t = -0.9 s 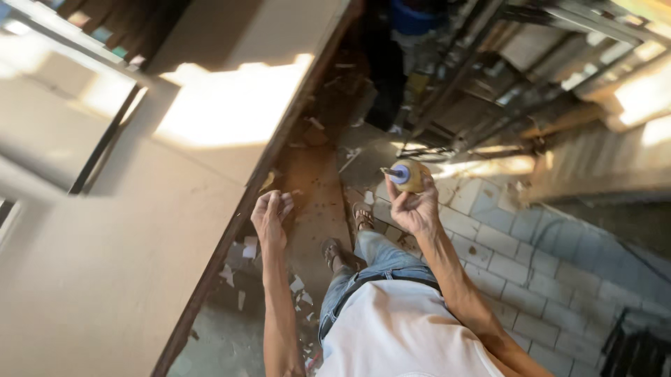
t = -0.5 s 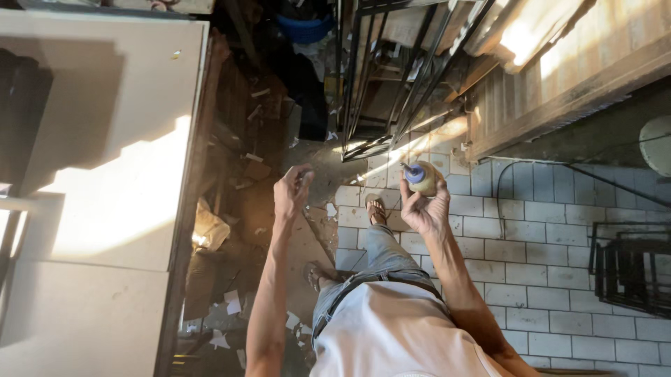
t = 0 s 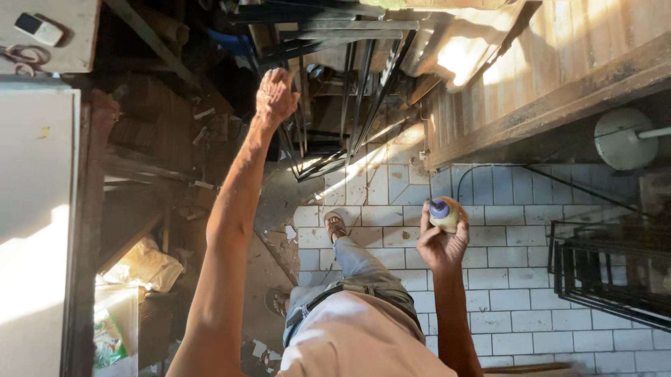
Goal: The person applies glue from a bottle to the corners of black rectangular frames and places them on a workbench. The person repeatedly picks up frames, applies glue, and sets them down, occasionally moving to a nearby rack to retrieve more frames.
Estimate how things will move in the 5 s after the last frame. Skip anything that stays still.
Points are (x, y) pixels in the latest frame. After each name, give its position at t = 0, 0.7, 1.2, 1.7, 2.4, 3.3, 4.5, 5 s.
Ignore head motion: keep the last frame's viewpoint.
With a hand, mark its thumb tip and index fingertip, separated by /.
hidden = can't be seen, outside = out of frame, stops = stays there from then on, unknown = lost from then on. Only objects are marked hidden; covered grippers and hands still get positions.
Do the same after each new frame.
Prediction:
yellow glue bottle with blue nozzle: (446, 214) (436, 198) (354, 153) (178, 225) (40, 225) outside outside outside
long black rectangular frame: (309, 110) (324, 129) (239, 218) (98, 361) (75, 318) outside outside outside
left hand: (300, 92)/(295, 67) (298, 128)/(289, 118) (209, 272)/(205, 268) outside outside outside outside outside
right hand: (462, 218)/(446, 201) (450, 202)/(429, 189) (370, 143)/(344, 143) (198, 218)/(153, 220) (29, 220)/(37, 222) outside outside outside

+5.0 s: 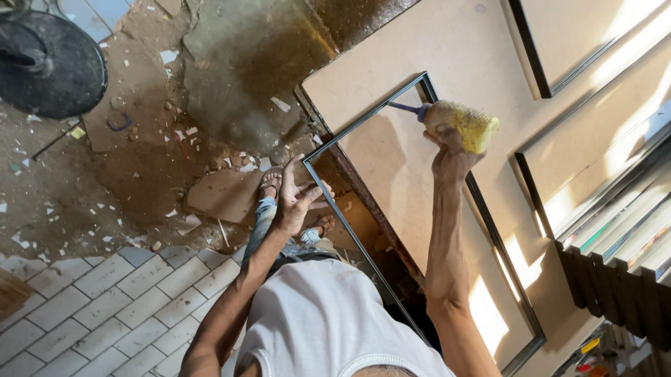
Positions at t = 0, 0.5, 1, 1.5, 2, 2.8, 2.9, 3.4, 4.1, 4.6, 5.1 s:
yellow glue bottle with blue nozzle: (458, 125) (463, 114) (474, 212) (503, 298) (541, 368) outside outside outside (401, 265) (317, 139) (392, 221)
long black rectangular frame: (425, 241) (426, 244) (435, 249) (394, 227) (401, 223) (390, 225) (389, 226) (403, 225) (414, 244) (429, 247) (440, 247)
left hand: (320, 190)/(300, 156) (316, 188)/(298, 155) (325, 226)/(326, 204) (302, 196)/(306, 186) (308, 188)/(311, 178) (306, 194)/(309, 187) (304, 194)/(308, 187) (310, 200)/(311, 189) (313, 212)/(325, 213) (327, 212)/(337, 214) (324, 207)/(332, 203)
right hand: (444, 132)/(458, 113) (446, 109)/(473, 97) (456, 201)/(489, 202) (492, 289)/(514, 297) (540, 355)/(551, 361) outside outside outside (388, 285)/(397, 259) (333, 156)/(339, 133) (372, 229)/(386, 212)

